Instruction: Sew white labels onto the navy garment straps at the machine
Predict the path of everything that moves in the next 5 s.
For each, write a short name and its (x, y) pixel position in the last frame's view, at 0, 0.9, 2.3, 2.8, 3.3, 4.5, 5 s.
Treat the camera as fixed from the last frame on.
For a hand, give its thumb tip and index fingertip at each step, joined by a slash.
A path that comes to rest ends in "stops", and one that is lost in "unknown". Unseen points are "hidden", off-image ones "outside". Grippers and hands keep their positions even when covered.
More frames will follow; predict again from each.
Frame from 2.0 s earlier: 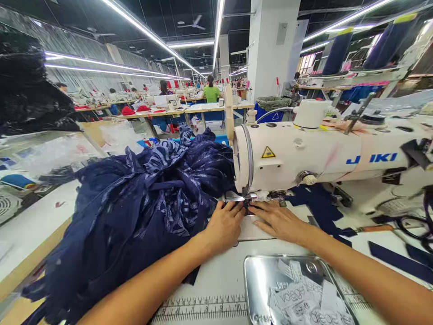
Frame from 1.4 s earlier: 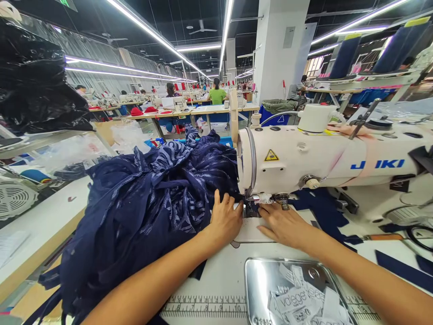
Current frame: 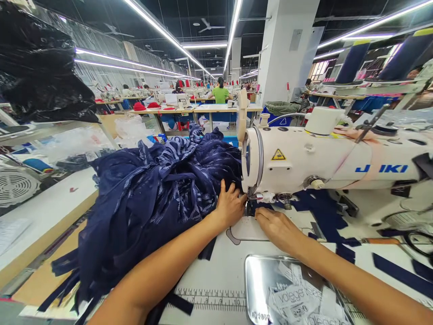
navy garment with straps: hidden (212, 247) (262, 253) (255, 212) (255, 220) (249, 231) (251, 233)
white label: hidden hidden hidden hidden (340, 252) (257, 224) (260, 229)
left hand: (244, 204)/(245, 199) (208, 234)/(203, 247) (258, 250)/(251, 261) (263, 216)/(257, 218) (261, 219)/(253, 217) (264, 229)/(257, 230) (265, 234)/(257, 237)
right hand: (265, 220)/(258, 225) (212, 206)/(210, 192) (285, 247)/(286, 257) (338, 293)/(329, 293) (340, 258)/(332, 258) (261, 221)/(263, 226) (267, 233)/(268, 236)

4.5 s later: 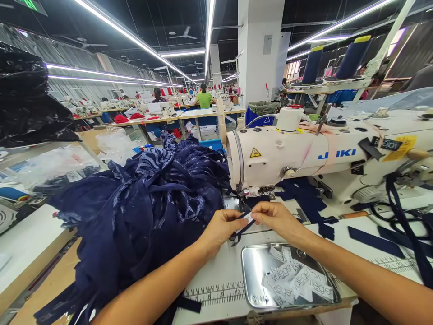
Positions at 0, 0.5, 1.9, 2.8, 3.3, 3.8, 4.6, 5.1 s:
small navy fabric piece: hidden hidden hidden hidden hidden (307, 203) (262, 213) (262, 213)
left hand: (253, 221)/(248, 224) (255, 226)/(249, 229) (236, 226)/(234, 229) (236, 225)/(234, 229) (232, 217)/(235, 224) (232, 218)/(234, 225) (236, 224)/(234, 229) (235, 225)/(233, 229)
right hand: (250, 214)/(254, 219) (257, 224)/(259, 227) (255, 210)/(249, 210) (253, 215)/(254, 220) (364, 223)/(361, 226) (317, 208)/(313, 205) (269, 224)/(264, 223) (268, 223)/(264, 225)

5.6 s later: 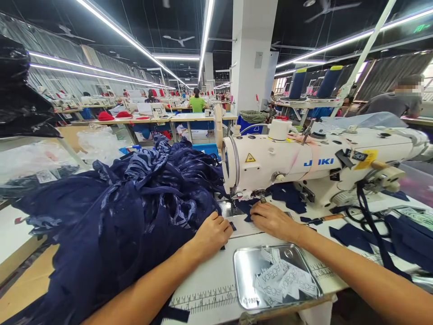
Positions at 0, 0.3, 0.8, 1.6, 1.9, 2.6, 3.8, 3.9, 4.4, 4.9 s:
small navy fabric piece: (250, 213) (259, 218) (263, 228) (242, 226) (250, 216) (271, 217) (248, 224) (244, 225) (246, 226) (241, 225)
right hand: (256, 219)/(251, 222) (263, 214)/(260, 218) (265, 217)/(265, 225) (248, 226)/(241, 227) (251, 216)/(244, 219) (267, 209)/(261, 210) (242, 226)/(244, 225) (241, 224)/(245, 225) (247, 220)/(248, 227) (241, 220)/(244, 228)

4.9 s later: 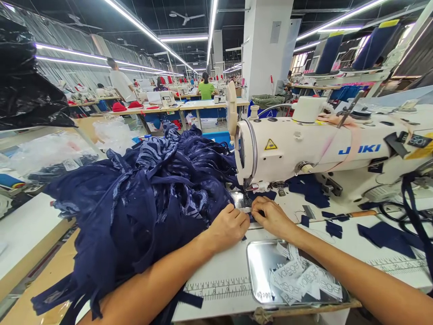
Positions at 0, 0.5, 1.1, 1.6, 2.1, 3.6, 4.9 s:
navy garment with straps: (246, 217) (246, 217) (246, 218) (245, 215) (247, 209) (246, 198) (245, 199)
white label: (246, 210) (246, 210) (246, 211) hidden hidden (240, 194) (238, 195)
small navy fabric piece: (254, 217) (252, 217) (253, 220) (249, 219) (252, 213) (252, 200) (249, 200)
left hand: (247, 221)/(246, 222) (247, 222)/(246, 222) (246, 222)/(244, 224) (243, 228)/(242, 229) (248, 225)/(251, 224) (251, 209)/(252, 206) (244, 212)/(247, 209)
right hand: (254, 211)/(256, 220) (255, 211)/(256, 219) (255, 217)/(247, 221) (260, 223)/(248, 221) (263, 216)/(247, 212) (263, 202)/(249, 197) (255, 210)/(247, 205)

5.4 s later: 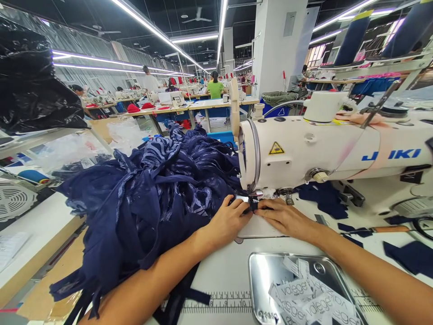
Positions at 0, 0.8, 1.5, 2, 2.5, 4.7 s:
left hand: (244, 221)/(252, 215) (239, 220)/(252, 214) (239, 212)/(250, 206) (240, 205)/(244, 198) (236, 204)/(245, 196) (188, 239)/(194, 237)
right hand: (265, 217)/(253, 215) (264, 218)/(254, 215) (261, 217)/(253, 207) (265, 219)/(263, 210) (273, 214)/(266, 219) (245, 251)/(245, 267)

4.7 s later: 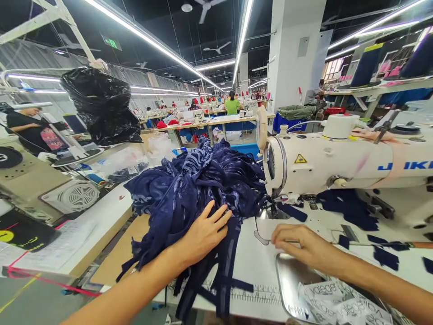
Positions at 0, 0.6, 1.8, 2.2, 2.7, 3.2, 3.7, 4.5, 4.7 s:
navy garment with straps: (223, 230) (269, 246) (270, 219) (271, 220) (270, 218) (267, 216) (269, 218) (264, 218) (273, 206)
white label: hidden hidden hidden hidden (319, 256) (278, 227) (276, 216) (278, 220) hidden
left hand: (223, 230)/(227, 230) (268, 241)/(263, 245) (271, 220)/(272, 218) (273, 219)/(275, 220) (277, 221)/(275, 225) (281, 221)/(276, 225) (283, 220)/(276, 220) (276, 219)/(275, 225) (279, 217)/(279, 222)
right hand: (275, 242)/(275, 256) (235, 186)/(235, 182) (334, 282)/(318, 290) (331, 291)/(318, 291) (332, 256)/(335, 260) (288, 219)/(290, 224) (278, 212)/(282, 217) (315, 212)/(310, 210) (353, 202)/(343, 204)

